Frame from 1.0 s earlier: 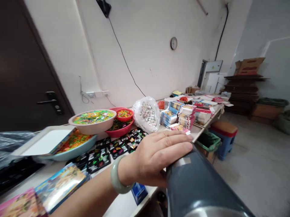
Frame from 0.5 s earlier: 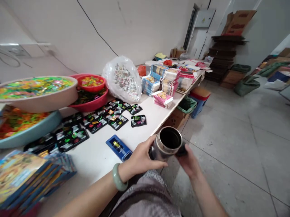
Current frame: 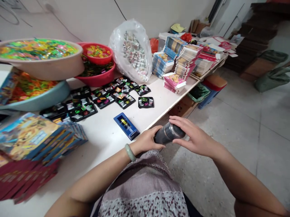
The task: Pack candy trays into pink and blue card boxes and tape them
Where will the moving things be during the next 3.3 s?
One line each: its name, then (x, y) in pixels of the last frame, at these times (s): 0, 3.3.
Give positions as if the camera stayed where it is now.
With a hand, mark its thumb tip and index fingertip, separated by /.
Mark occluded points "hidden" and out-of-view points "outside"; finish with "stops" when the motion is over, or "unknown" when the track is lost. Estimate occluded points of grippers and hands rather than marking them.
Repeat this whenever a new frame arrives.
left hand: (166, 148)/(165, 129) (101, 166)/(103, 165)

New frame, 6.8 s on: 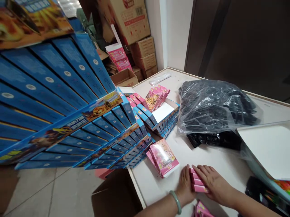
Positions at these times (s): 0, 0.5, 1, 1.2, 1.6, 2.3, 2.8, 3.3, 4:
bunch of pink card boxes: (198, 180) (195, 89) (169, 81) (157, 85) (156, 90) (154, 97) (156, 93) (158, 86) (158, 86)
right hand: (208, 191)/(190, 169) (194, 94)/(207, 73) (164, 82)/(171, 70) (154, 84)/(159, 75) (152, 88)/(155, 85) (144, 91)/(153, 86) (146, 84)/(153, 83) (216, 157)/(210, 138) outside

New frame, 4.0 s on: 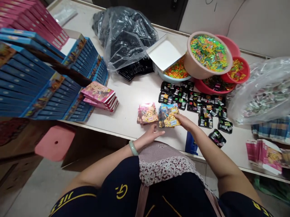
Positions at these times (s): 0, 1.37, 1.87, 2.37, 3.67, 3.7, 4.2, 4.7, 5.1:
bunch of five blue card boxes: (169, 115) (152, 113) (151, 119) (138, 109) (34, 40) (34, 39) (35, 29) stops
bunch of three blue card boxes: hidden (167, 114) (167, 114) (167, 114) (167, 114) (167, 114) (167, 114) (161, 113) (164, 117)
left hand: (166, 131)/(161, 124) (153, 127)/(141, 106) (152, 128)/(143, 109) (138, 129)/(122, 99) (81, 78)/(56, 69) (81, 78)/(57, 69) (107, 101)/(105, 88) (148, 132)/(148, 135) (151, 128)/(146, 114)

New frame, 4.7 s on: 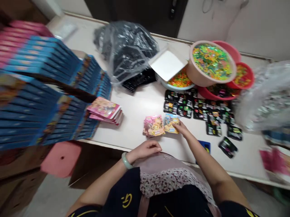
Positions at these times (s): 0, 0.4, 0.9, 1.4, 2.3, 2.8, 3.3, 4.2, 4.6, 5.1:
bunch of three blue card boxes: (171, 123) (174, 126) (174, 127) (171, 126) (152, 124) (102, 107) (74, 35) (70, 47) (69, 51) (62, 51)
stack of pink card boxes: (154, 126) (159, 129) (159, 129) (157, 126) (155, 129) stops
left hand: (163, 149)/(162, 151) (164, 142)/(158, 127) (108, 105)/(99, 97) (156, 133)/(156, 127) (150, 137)/(143, 118) (111, 118)/(90, 94) (76, 76)/(58, 61) (76, 76)/(69, 67) (77, 75)/(69, 68) (79, 77)/(72, 69)
right hand: (174, 124)/(176, 121) (175, 127)/(177, 127) (174, 128)/(177, 128) (171, 126)/(175, 123) (152, 141)/(161, 110) (113, 111)/(85, 90) (71, 24)/(69, 17) unknown

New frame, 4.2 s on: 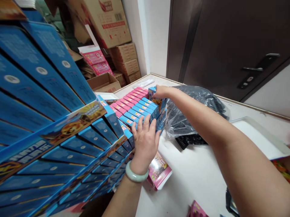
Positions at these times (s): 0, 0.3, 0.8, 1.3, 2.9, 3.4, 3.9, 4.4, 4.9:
bunch of three blue card boxes: (158, 99) (154, 100) (151, 100) (154, 100) (169, 115) stops
stack of pink card boxes: (198, 210) (198, 210) (198, 210) (198, 210) outside outside outside outside outside
left hand: (159, 130)/(156, 120) (160, 130)/(156, 120) (160, 132)/(157, 122) (161, 132)/(158, 122) outside outside outside/(215, 214) (172, 199)/(171, 185) (165, 190)/(168, 183)

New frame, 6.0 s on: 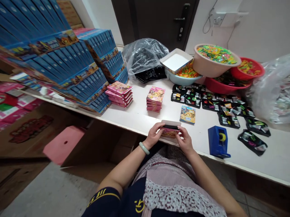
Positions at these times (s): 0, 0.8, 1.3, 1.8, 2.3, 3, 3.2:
single pink card box: (170, 130) (171, 133) (171, 133) (168, 136) (169, 136) (176, 127) (176, 126)
left hand: (163, 130)/(164, 123) (169, 127)/(168, 126) (167, 127)/(167, 128) (164, 134)/(166, 134) (162, 137)/(167, 133) (172, 129)/(175, 125) (175, 128)/(178, 126)
right hand: (177, 134)/(177, 127) (176, 131)/(175, 130) (177, 131)/(175, 130) (175, 138)/(172, 135) (176, 137)/(174, 135) (213, 143)/(214, 137) (230, 149)/(229, 148)

